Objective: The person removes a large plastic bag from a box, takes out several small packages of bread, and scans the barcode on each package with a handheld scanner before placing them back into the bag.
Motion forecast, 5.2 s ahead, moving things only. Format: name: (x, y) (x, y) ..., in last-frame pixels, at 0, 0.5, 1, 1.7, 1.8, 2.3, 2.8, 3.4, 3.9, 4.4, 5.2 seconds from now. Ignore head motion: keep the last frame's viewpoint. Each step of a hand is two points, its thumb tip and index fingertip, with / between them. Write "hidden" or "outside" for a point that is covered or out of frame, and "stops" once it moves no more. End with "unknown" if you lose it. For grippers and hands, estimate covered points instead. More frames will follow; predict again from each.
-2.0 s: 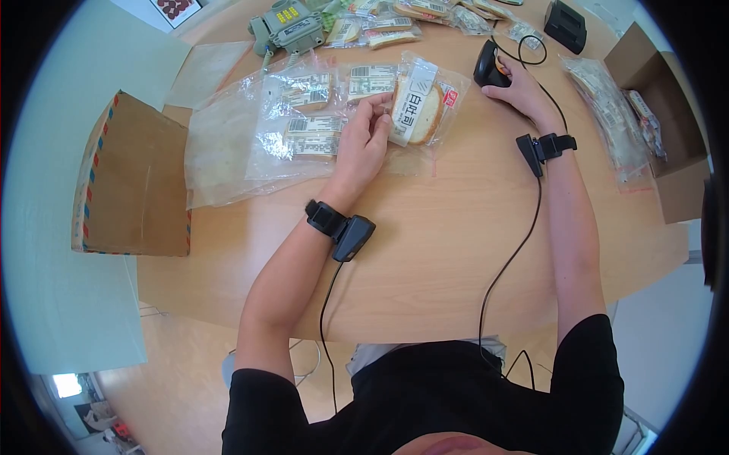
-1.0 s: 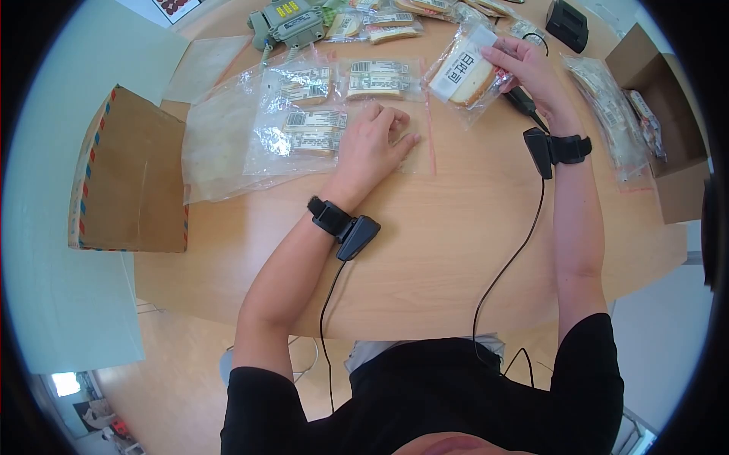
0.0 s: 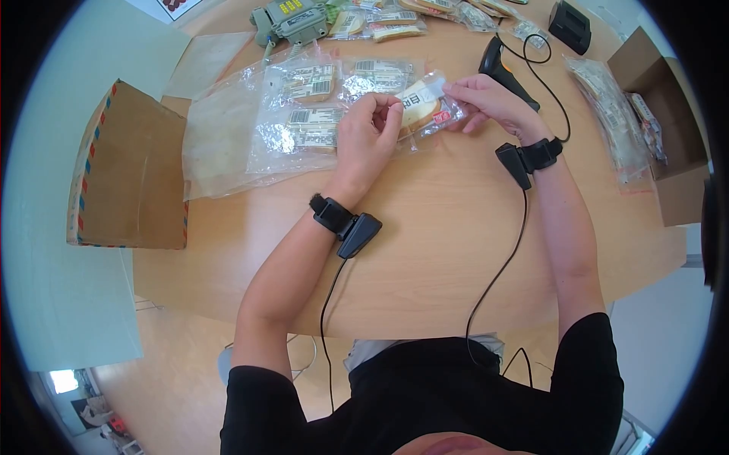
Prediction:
black handheld barcode scanner: (501, 72) (501, 72) (501, 72) (501, 72) (501, 72) (501, 72) (501, 72) (501, 72) (501, 72) (510, 74) (525, 72)
small wrapped bread slice: (421, 110) (401, 129) (367, 135) (355, 133) (352, 133) (397, 89) (589, 32) (618, 107) stops
clear zip bag filled with bread packs: (338, 110) (338, 113) (336, 113) (335, 114) (332, 114) (365, 71) (576, 20) (608, 94) (607, 107) stops
large clear zip bag with red seal: (248, 132) (248, 132) (248, 132) (248, 132) (248, 132) (248, 132) (248, 132) (248, 132) (248, 132) (271, 114) (266, 113)
left hand: (398, 108)/(394, 106) (402, 110)/(397, 107) (408, 116)/(399, 113) (407, 122)/(402, 119) (406, 122)/(402, 118) (398, 118)/(395, 112) (383, 120)/(376, 102) (380, 125)/(370, 107) (364, 119)/(346, 96) (324, 125)/(315, 121) (321, 127)/(312, 126)
right hand: (441, 89)/(443, 104) (421, 124)/(424, 135) (433, 81)/(435, 81) (414, 83)/(409, 91) (399, 77)/(397, 83) (413, 45)/(415, 28) (617, 32)/(621, 27) (634, 120)/(637, 115) (553, 95)/(555, 80) (519, 98)/(520, 83) (528, 92)/(535, 80)

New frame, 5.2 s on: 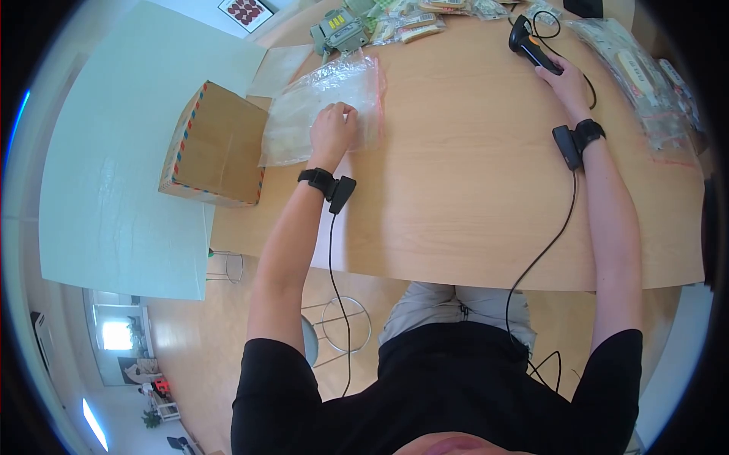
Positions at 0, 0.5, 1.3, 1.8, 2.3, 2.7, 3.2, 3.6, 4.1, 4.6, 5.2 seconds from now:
black handheld barcode scanner: (531, 48) (531, 48) (512, 27) hidden hidden hidden (481, 43) (481, 43) (481, 43) (518, 41) (486, 45)
large clear zip bag with red seal: (325, 108) (338, 111) (345, 112) (349, 117) stops
small wrapped bread slice: hidden hidden hidden hidden (437, 5) (434, 10) (444, 79) (427, 78) (434, 89) stops
small wrapped bread slice: hidden hidden hidden (440, 4) (427, 3) (424, 6) (441, 71) (449, 46) stops
small wrapped bread slice: hidden hidden hidden hidden hidden (436, 7) (450, 53) (458, 36) stops
left hand: (355, 113)/(350, 113) (366, 105)/(359, 107) (429, 107)/(416, 86) (423, 105)/(409, 84) (421, 104)/(406, 86) (421, 105)/(403, 84) (423, 105)/(409, 80) (424, 106)/(410, 83) (422, 105)/(410, 85) (430, 110)/(416, 86) (430, 111)/(413, 85)
right hand: (538, 67)/(546, 55) (539, 68)/(549, 57) (502, 33)/(511, 17) (452, 23)/outside (449, 9)/outside (446, 14)/outside (461, 85)/(453, 56) (458, 53)/(458, 40) (443, 93)/(437, 77) (521, 52)/(530, 31) (506, 61)/(498, 33)

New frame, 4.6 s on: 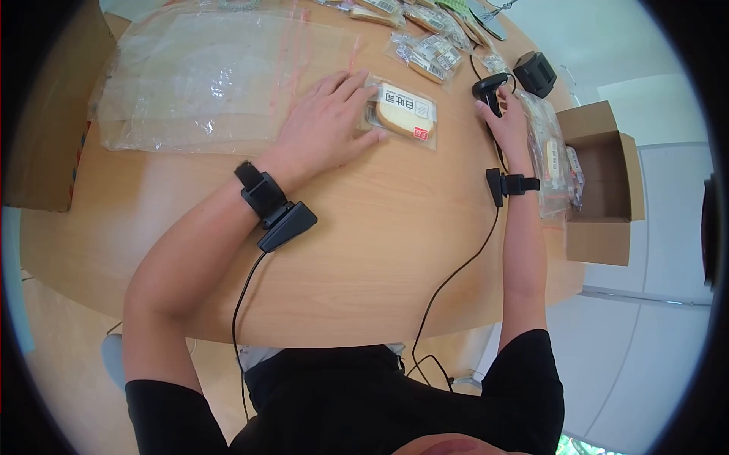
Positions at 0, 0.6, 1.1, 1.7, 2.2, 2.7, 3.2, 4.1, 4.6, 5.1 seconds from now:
black handheld barcode scanner: (491, 97) (478, 93) (475, 102) (482, 107) stops
large clear zip bag with red seal: (236, 81) (236, 81) (236, 81) (255, 77) (277, 87) (270, 94) (279, 93) (273, 95) (267, 94) (262, 94)
small wrapped bread slice: (403, 111) (403, 113) (403, 113) (414, 133) (421, 131) (435, 114) (415, 117) (346, 85) (310, 64) (296, 49)
left hand: (379, 128)/(374, 87) (378, 129)/(370, 83) (377, 129)/(371, 83) (387, 149)/(387, 103) (388, 134)/(395, 110) (363, 99)/(357, 66) (358, 89)/(349, 67) (363, 95)/(358, 66) (364, 88)/(357, 59) (364, 84)/(360, 54)
right hand: (481, 103)/(500, 90) (483, 117)/(489, 84) (473, 127)/(486, 92) (477, 123)/(498, 97) (420, 168)/(423, 118) (441, 146)/(444, 112) (423, 147)/(424, 106) (386, 136)/(383, 109) (368, 126)/(356, 100) (355, 115)/(341, 102)

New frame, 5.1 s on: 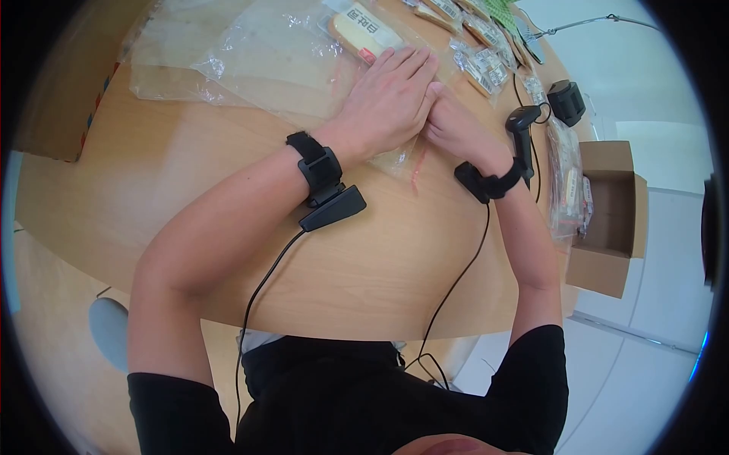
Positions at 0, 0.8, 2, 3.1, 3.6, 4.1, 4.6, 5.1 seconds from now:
black handheld barcode scanner: (522, 133) (522, 133) (522, 133) (522, 133) (522, 133) (529, 129) (532, 115) (545, 99)
large clear zip bag with red seal: (321, 71) (320, 69) (338, 73) stops
small wrapped bread slice: (364, 33) (342, 19) (337, 17) stops
small wrapped bread slice: (482, 69) (482, 69) (480, 73) (483, 84) (475, 101) (455, 89) stops
left hand: (436, 87)/(434, 56) (438, 85)/(436, 52) (426, 111)/(422, 79) (449, 103)/(447, 64) (423, 96)/(468, 67) (413, 96)/(446, 53) (415, 97)/(452, 58) (415, 101)/(446, 61)
right hand: (413, 113)/(401, 97) (398, 91)/(388, 61) (483, 80)/(492, 68) (537, 96)/(526, 82) (559, 108)/(553, 91) (510, 135)/(537, 110) (518, 137)/(529, 83) (527, 113)/(550, 81)

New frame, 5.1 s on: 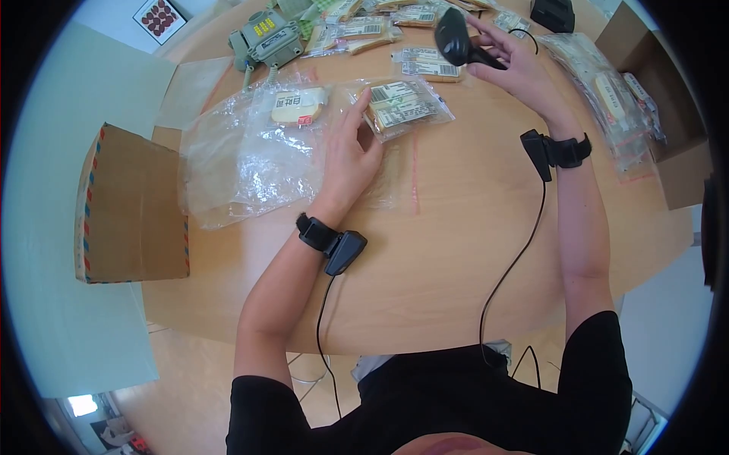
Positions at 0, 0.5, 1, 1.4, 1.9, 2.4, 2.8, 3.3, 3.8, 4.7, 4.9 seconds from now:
black handheld barcode scanner: (462, 44) (500, 63) stops
small wrapped bread slice: (401, 106) (399, 108) (402, 100) (413, 98) (446, 91) (434, 124) (385, 122) (341, 112) (334, 110) (334, 104) (334, 104)
left hand: (374, 137)/(368, 91) (375, 135)/(368, 90) (378, 134)/(367, 86) (388, 135)/(370, 92) (389, 139)/(375, 135) (362, 114)/(356, 117) (369, 120)/(361, 123) (369, 123)/(361, 125) (367, 124)/(359, 126) (376, 132)/(369, 130) (375, 132)/(370, 129)
right hand: (470, 69)/(465, 19) (501, 78)/(508, 41) (481, 50)/(482, 36) (444, 75)/(431, 72) (470, 68)/(457, 68) (455, 92)/(441, 92) (415, 104)/(405, 102) (388, 106)/(383, 93) (379, 104)/(381, 97) (435, 87)/(431, 64) (436, 84)/(435, 69)

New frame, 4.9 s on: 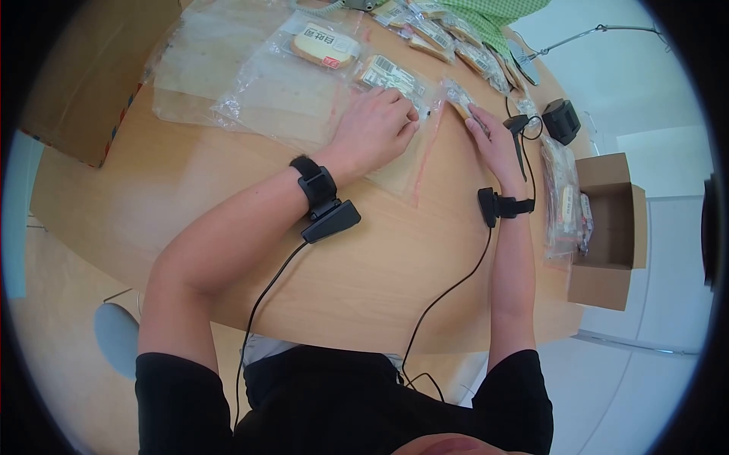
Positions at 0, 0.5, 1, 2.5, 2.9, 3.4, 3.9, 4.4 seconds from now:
black handheld barcode scanner: (516, 135) (516, 135) (516, 135) (485, 121) (503, 124) (500, 124) (513, 125) (513, 125)
small wrapped bread slice: (464, 106) (493, 96) (455, 103) (433, 92) (432, 95) (440, 96) (454, 109) (487, 124)
left hand: (413, 125)/(408, 118) (422, 122)/(418, 89) (440, 127)/(436, 73) (425, 119)/(419, 66) (424, 119)/(419, 68) (423, 119)/(430, 70) (437, 132)/(447, 81) (420, 145)/(405, 130)
right hand: (470, 121)/(473, 108) (507, 113)/(491, 109) (469, 134)/(475, 102) (486, 149)/(492, 99) (493, 138)/(514, 111) (492, 131)/(517, 113) (480, 118)/(464, 115) (518, 127)/(507, 126)

